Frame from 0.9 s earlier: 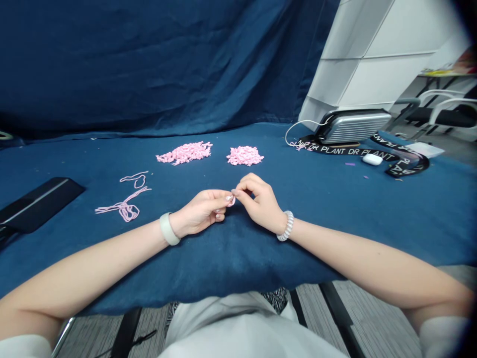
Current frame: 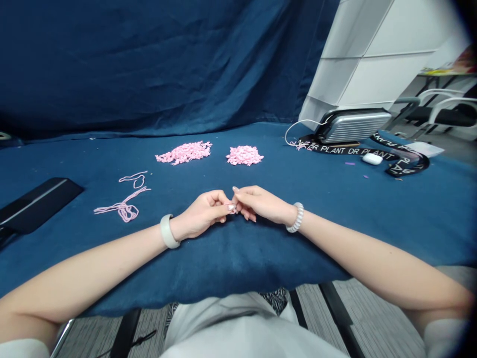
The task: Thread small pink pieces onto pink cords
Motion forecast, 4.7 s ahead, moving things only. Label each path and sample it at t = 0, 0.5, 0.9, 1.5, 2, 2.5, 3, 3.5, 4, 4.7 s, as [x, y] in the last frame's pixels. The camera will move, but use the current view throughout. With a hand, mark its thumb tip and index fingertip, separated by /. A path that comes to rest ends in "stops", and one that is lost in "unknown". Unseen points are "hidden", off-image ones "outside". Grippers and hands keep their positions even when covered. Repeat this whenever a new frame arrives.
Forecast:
left hand: [236, 208]/[228, 209] [238, 214]/[232, 215] [235, 204]/[229, 207] [232, 199]/[225, 202] [232, 199]/[222, 204] [235, 202]/[224, 208] [236, 205]/[231, 211] [238, 207]/[237, 211] [239, 209]/[235, 212] [237, 204]/[234, 207]
right hand: [230, 189]/[236, 208] [226, 204]/[238, 215] [230, 202]/[240, 209] [235, 198]/[236, 204] [237, 207]/[233, 212] [236, 207]/[235, 210] [238, 209]/[237, 213] [241, 209]/[239, 215] [240, 212]/[238, 219] [240, 208]/[239, 212]

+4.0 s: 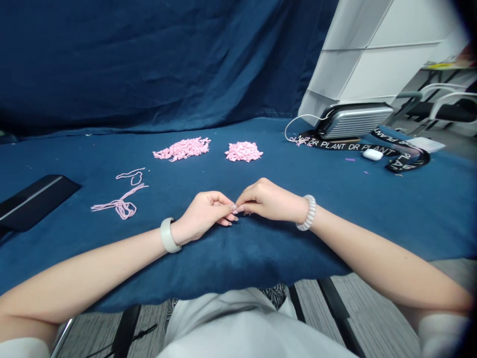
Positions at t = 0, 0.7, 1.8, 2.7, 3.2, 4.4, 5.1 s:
small knotted pink cord: [236, 209] [234, 205] [235, 194] [233, 188] [231, 190] [229, 188] [228, 194]
left hand: [238, 206]/[234, 209] [236, 201]/[233, 204] [219, 197]/[224, 195] [234, 196]/[230, 191] [232, 191]/[230, 196] [227, 187]/[226, 187] [230, 191]/[223, 198]
right hand: [238, 209]/[237, 216] [239, 205]/[238, 209] [237, 195]/[247, 206] [232, 188]/[232, 191] [232, 193]/[232, 197] [233, 192]/[234, 196] [229, 193]/[233, 201]

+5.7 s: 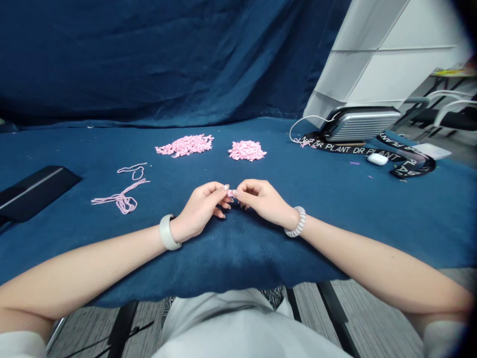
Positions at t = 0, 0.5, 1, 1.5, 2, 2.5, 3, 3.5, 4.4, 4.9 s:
small knotted pink cord: [231, 193] [230, 192] [262, 156] hidden hidden hidden hidden hidden hidden hidden
pink cord: [136, 170] [136, 170] [136, 170] [136, 170] [136, 170] [136, 170] [137, 166] [166, 138] [195, 168] [204, 181]
left hand: [230, 187]/[229, 196] [230, 186]/[229, 198] [230, 191]/[234, 194] [234, 196]/[239, 198] [241, 213]/[243, 216] [140, 158]/[138, 158] [134, 162]/[130, 163] [171, 140]/[167, 132] [167, 129]/[168, 124] [184, 129]/[184, 135]
right hand: [232, 192]/[240, 201] [231, 193]/[236, 202] [263, 156]/[264, 164] [251, 147]/[258, 152] [250, 148]/[251, 146] [252, 148]/[252, 138] [251, 150]/[251, 141] [223, 147]/[223, 139] [211, 200]/[214, 204] [222, 274]/[240, 262]

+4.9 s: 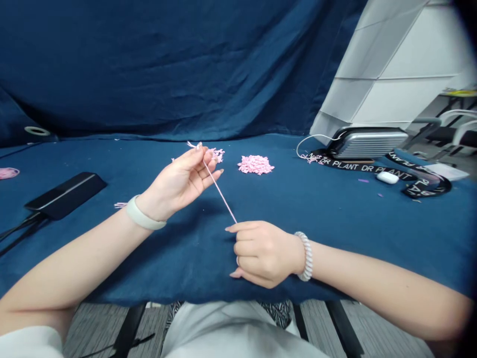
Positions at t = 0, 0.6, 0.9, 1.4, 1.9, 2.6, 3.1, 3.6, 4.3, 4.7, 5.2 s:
pink cord: [220, 191] [247, 200] [252, 202] [246, 218] [243, 218] [238, 220] [236, 221] [240, 218] [243, 222] [247, 221] [249, 214]
left hand: [206, 147]/[206, 152] [231, 177]/[228, 182] [235, 187]/[234, 194] [244, 195]/[245, 198] [244, 199]/[244, 198] [245, 202]/[248, 199] [244, 199]/[242, 203] [245, 202]/[238, 207] [249, 210]/[237, 221] [249, 207]/[243, 220] [248, 210]/[249, 218]
right hand: [232, 278]/[249, 270] [277, 173]/[274, 164] [279, 170]/[281, 155] [256, 189]/[258, 182] [248, 197]/[246, 198] [242, 204]/[242, 192] [239, 207]/[241, 195] [248, 194]/[242, 191] [242, 206]/[238, 205] [244, 196]/[248, 207] [253, 188]/[249, 193]

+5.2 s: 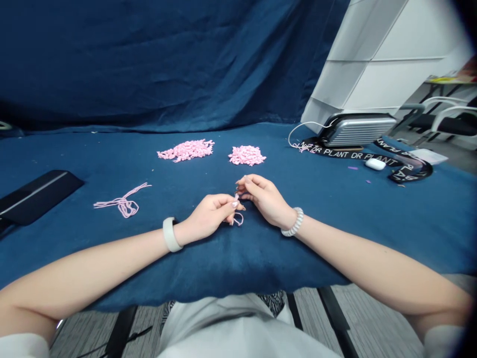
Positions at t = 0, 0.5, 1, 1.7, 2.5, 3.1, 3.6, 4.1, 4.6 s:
pink cord: [238, 209] [237, 213] [243, 193] [250, 198] [251, 201] [243, 198] [241, 210] [246, 216] [236, 207]
left hand: [238, 204]/[240, 212] [238, 203]/[234, 218] [240, 204]/[243, 206] [242, 207]/[248, 204] [245, 215]/[250, 222] [228, 201]/[233, 215] [237, 222]/[245, 230] [240, 229]/[242, 247] [233, 201]/[238, 192]
right hand: [242, 181]/[239, 186] [237, 196]/[233, 199] [247, 176]/[247, 186] [266, 157]/[271, 169] [263, 161]/[267, 172] [253, 169]/[257, 176] [232, 188]/[235, 198] [240, 186]/[248, 192] [233, 193]/[242, 201]

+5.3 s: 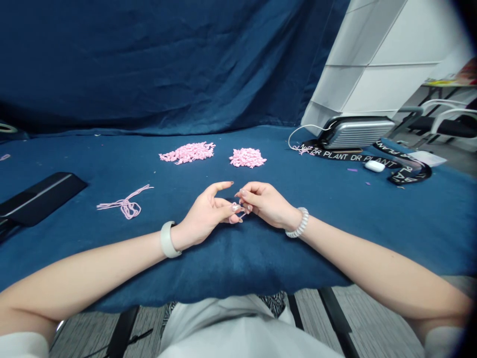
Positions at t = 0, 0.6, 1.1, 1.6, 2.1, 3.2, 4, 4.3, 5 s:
pink cord: [240, 210] [241, 213] [243, 211] [233, 204] [236, 206] [236, 198] [233, 203] [232, 201] [234, 206]
left hand: [239, 206]/[232, 185] [243, 213]/[235, 187] [242, 211]/[242, 216] [231, 192]/[229, 198] [234, 195]/[234, 202] [237, 203]/[233, 210] [237, 202]/[232, 212] [237, 201]/[231, 213] [239, 205]/[232, 216]
right hand: [238, 193]/[241, 199] [238, 204]/[240, 215] [237, 196]/[243, 207] [242, 186]/[242, 195] [238, 189]/[241, 197] [242, 184]/[233, 190] [234, 197]/[235, 203] [234, 198]/[232, 202] [235, 209]/[228, 210]

